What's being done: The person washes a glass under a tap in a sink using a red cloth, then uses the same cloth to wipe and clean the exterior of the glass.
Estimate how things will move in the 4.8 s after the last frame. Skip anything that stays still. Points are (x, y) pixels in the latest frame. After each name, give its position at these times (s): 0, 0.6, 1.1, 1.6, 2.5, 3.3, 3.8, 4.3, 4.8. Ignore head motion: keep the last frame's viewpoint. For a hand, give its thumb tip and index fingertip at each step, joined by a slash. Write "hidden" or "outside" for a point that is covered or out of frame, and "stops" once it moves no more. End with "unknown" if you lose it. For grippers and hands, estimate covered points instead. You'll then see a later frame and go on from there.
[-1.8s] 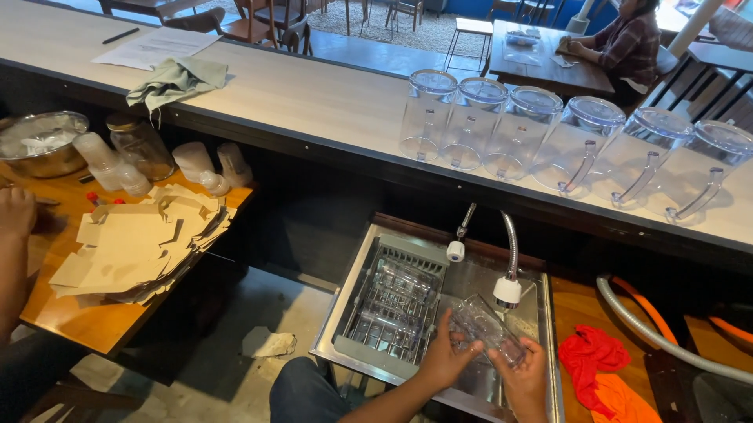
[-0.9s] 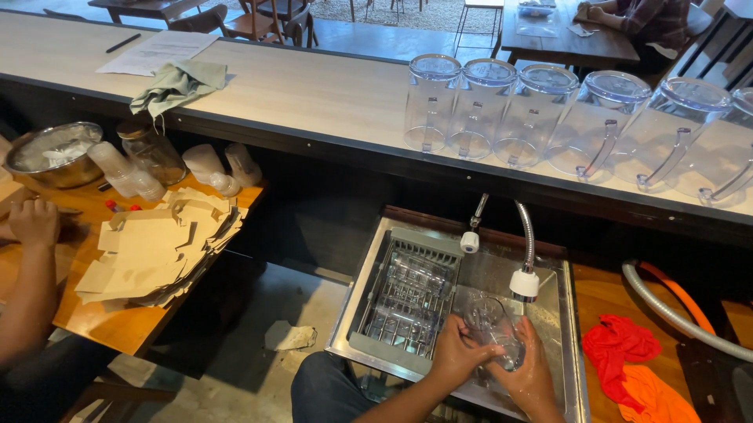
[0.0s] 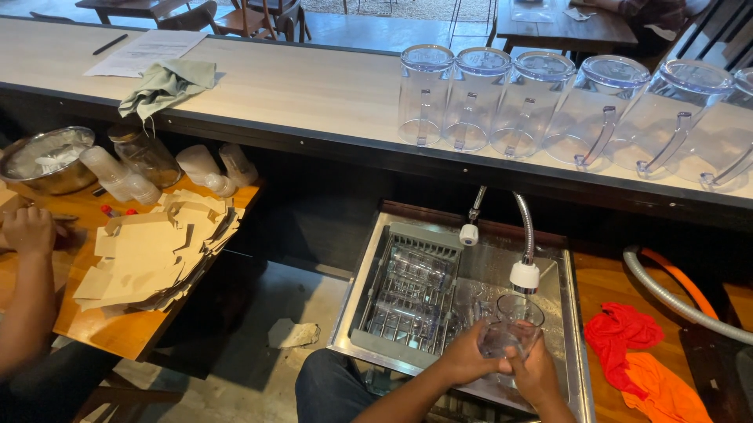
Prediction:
clear glass mug with handle: (511, 328) (505, 331) (500, 323) (498, 321) (495, 320) (498, 319) (497, 317) (498, 319) (498, 324)
left hand: (512, 368)/(493, 318) (517, 379)/(493, 322) (513, 362)/(483, 312) (513, 360)/(480, 309) (510, 357)/(475, 308) (510, 356)/(476, 307) (513, 355)/(475, 305) (511, 357)/(478, 307) (513, 365)/(475, 312)
right hand: (510, 344)/(515, 324) (539, 337)/(518, 323) (510, 357)/(505, 338) (506, 349)/(508, 327) (504, 350)/(508, 327) (518, 346)/(509, 338) (507, 355)/(508, 358) (509, 350)/(505, 333) (518, 350)/(514, 337)

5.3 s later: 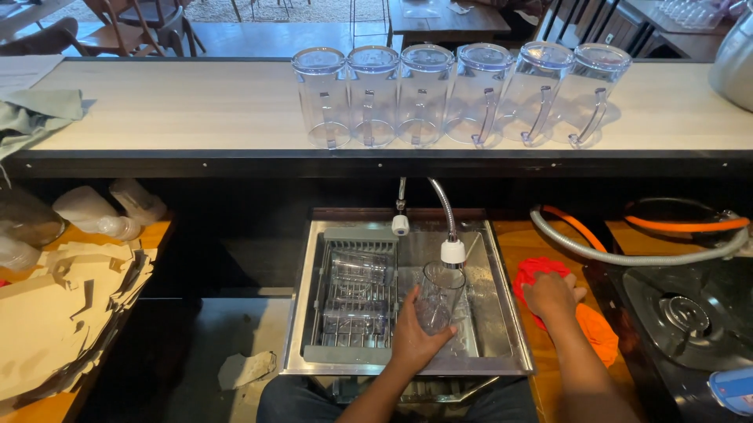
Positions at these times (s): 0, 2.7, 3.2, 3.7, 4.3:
clear glass mug with handle: (438, 297) (468, 322) (445, 316) (458, 333) (455, 337)
red cloth: (539, 280) hidden hidden hidden (458, 298)
left hand: (456, 328)/(416, 290) (442, 299)/(432, 298) (475, 352)/(421, 298) (470, 374)/(442, 306) (468, 371)/(422, 302)

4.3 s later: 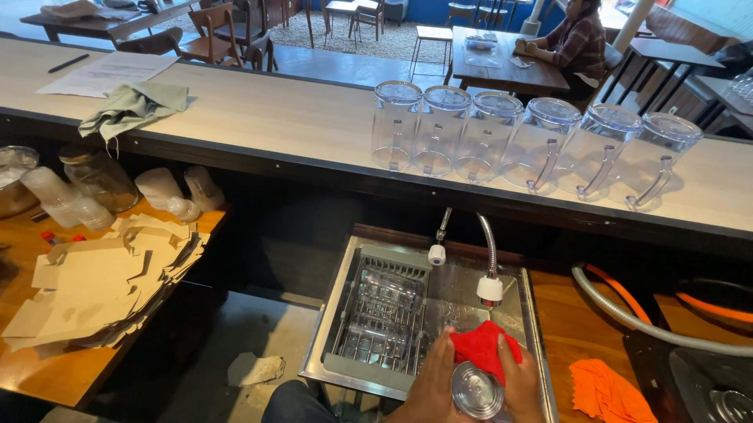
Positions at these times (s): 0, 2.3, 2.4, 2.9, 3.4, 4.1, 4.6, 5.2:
clear glass mug with handle: (476, 388) (478, 387) (476, 386) (478, 382) (474, 382) (479, 382) (503, 366) (484, 377)
red cloth: (485, 347) (478, 396) (475, 394) (479, 388) (471, 384) (449, 350) (493, 373) (462, 377)
left hand: outside/(450, 342) outside (100, 371)/(113, 344) (473, 392)/(491, 407) (480, 404)/(483, 406) (491, 387)/(460, 343) (488, 392)/(500, 365) (461, 359)/(477, 370)
right hand: (499, 338)/(487, 360) (481, 414)/(489, 421) (485, 404)/(478, 397) (487, 391)/(485, 377) (510, 391)/(493, 361) (508, 394)/(495, 401) (522, 368)/(508, 393) unknown

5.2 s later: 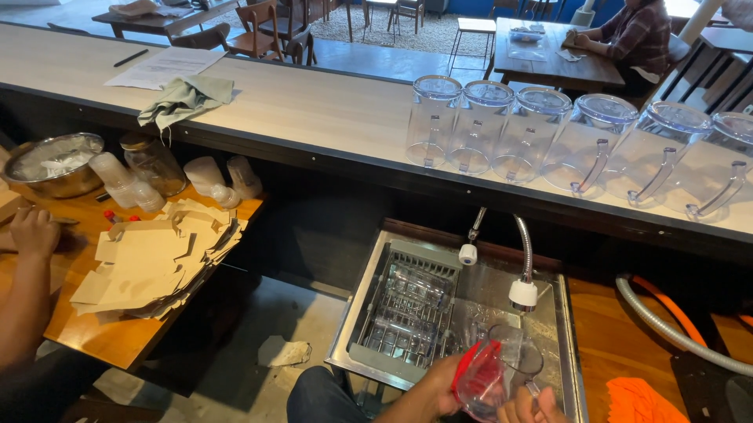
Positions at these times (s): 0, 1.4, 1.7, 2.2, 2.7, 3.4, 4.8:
clear glass mug with handle: (499, 370) (490, 367) (488, 363) stops
red cloth: (476, 368) (451, 349) (445, 350) (461, 362) (460, 364) (464, 366) (471, 368)
left hand: (476, 350)/(492, 362) (457, 359)/(451, 330) (447, 349)/(450, 339) (464, 385)/(462, 349) (470, 381)/(468, 350) (458, 377)/(458, 371) (466, 380)/(460, 340)

